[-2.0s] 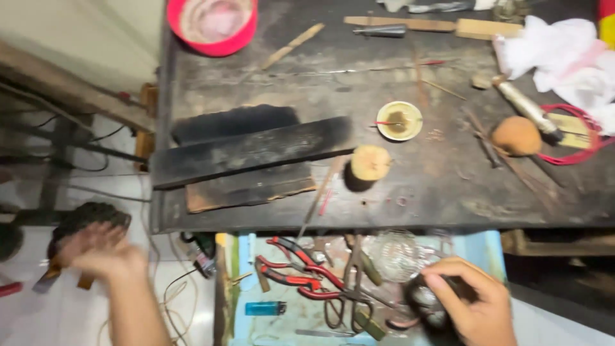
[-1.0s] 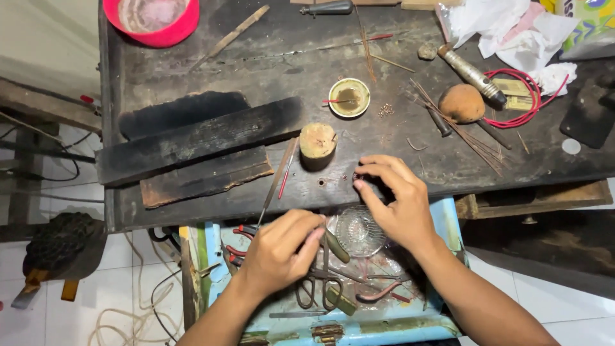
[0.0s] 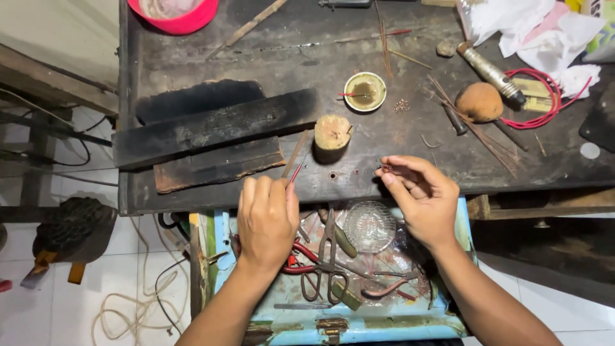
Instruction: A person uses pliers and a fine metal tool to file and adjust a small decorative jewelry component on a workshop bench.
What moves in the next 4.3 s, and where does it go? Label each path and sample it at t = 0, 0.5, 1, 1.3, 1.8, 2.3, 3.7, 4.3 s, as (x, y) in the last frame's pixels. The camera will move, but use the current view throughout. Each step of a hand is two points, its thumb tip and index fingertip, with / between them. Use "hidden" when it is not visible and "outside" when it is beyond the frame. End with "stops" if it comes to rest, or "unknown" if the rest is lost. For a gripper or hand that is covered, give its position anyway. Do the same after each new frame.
small copper jewelry component: (383, 168) (374, 173) (380, 169) (358, 93) (326, 112) (324, 120) (327, 113) (327, 113)
red-handled needle file: (298, 170) (278, 190) (290, 202) (260, 145) (273, 108) (279, 113) (288, 97) (295, 105)
left hand: (289, 183)/(285, 185) (279, 207)/(267, 201) (302, 197)/(303, 189) (296, 143)/(300, 141) (301, 96)/(309, 104) (302, 105)/(308, 111) (308, 99)/(314, 103) (309, 100)/(318, 105)
right hand: (384, 175)/(387, 161) (378, 180)/(378, 166) (386, 173)/(386, 157) (368, 98)/(365, 81) (333, 112)/(327, 100) (330, 116)/(326, 108) (334, 111)/(330, 102) (336, 110)/(330, 101)

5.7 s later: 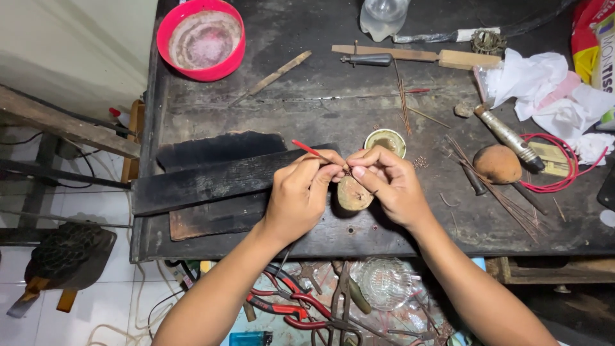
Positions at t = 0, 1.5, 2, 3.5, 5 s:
red-handled needle file: (318, 155) (308, 167) (303, 160) stops

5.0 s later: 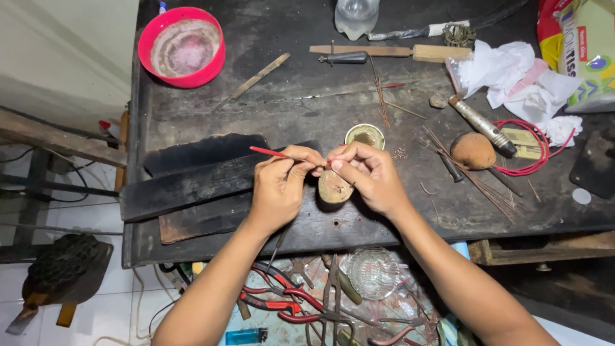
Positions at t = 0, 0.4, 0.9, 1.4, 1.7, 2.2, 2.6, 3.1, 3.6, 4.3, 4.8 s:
red-handled needle file: (284, 156) (283, 147) (288, 142) (290, 155) (289, 159) (286, 151) (285, 154) (285, 146) (290, 158) (285, 149) (287, 155)

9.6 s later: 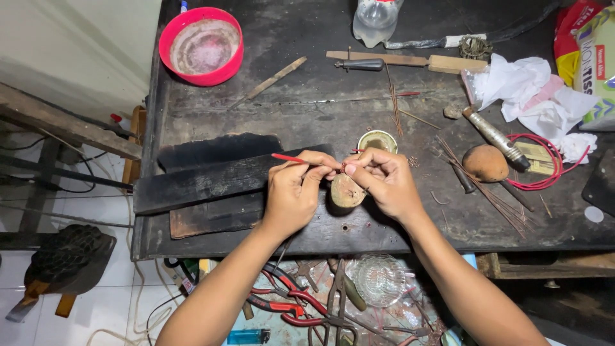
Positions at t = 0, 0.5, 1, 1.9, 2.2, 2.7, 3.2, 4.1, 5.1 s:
red-handled needle file: (305, 161) (298, 156) (301, 148) (307, 170) (298, 157) (300, 151) (306, 170) (298, 154) (303, 167)

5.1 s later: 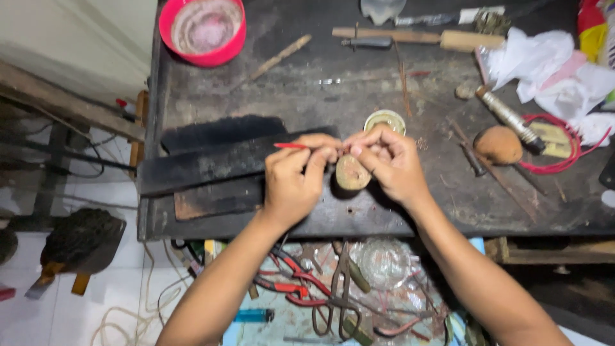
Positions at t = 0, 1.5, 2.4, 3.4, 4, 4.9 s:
small copper jewelry component: (346, 149) (385, 189) (399, 189) (385, 206) stops
red-handled needle file: (307, 147) (344, 345) hidden hidden hidden hidden
red-handled needle-nose pliers: hidden hidden (393, 253) (374, 248) (368, 247) (366, 251)
left hand: (328, 141)/(333, 154) (313, 293)/(327, 282) (389, 254)/(402, 235) (377, 248)/(393, 230) (373, 247)/(390, 230) (374, 248)/(389, 236)
right hand: (353, 147)/(356, 144) (387, 199)/(387, 182) (402, 195)/(404, 181) (389, 212)/(390, 202) (392, 212)/(394, 204) (391, 211)/(395, 211)

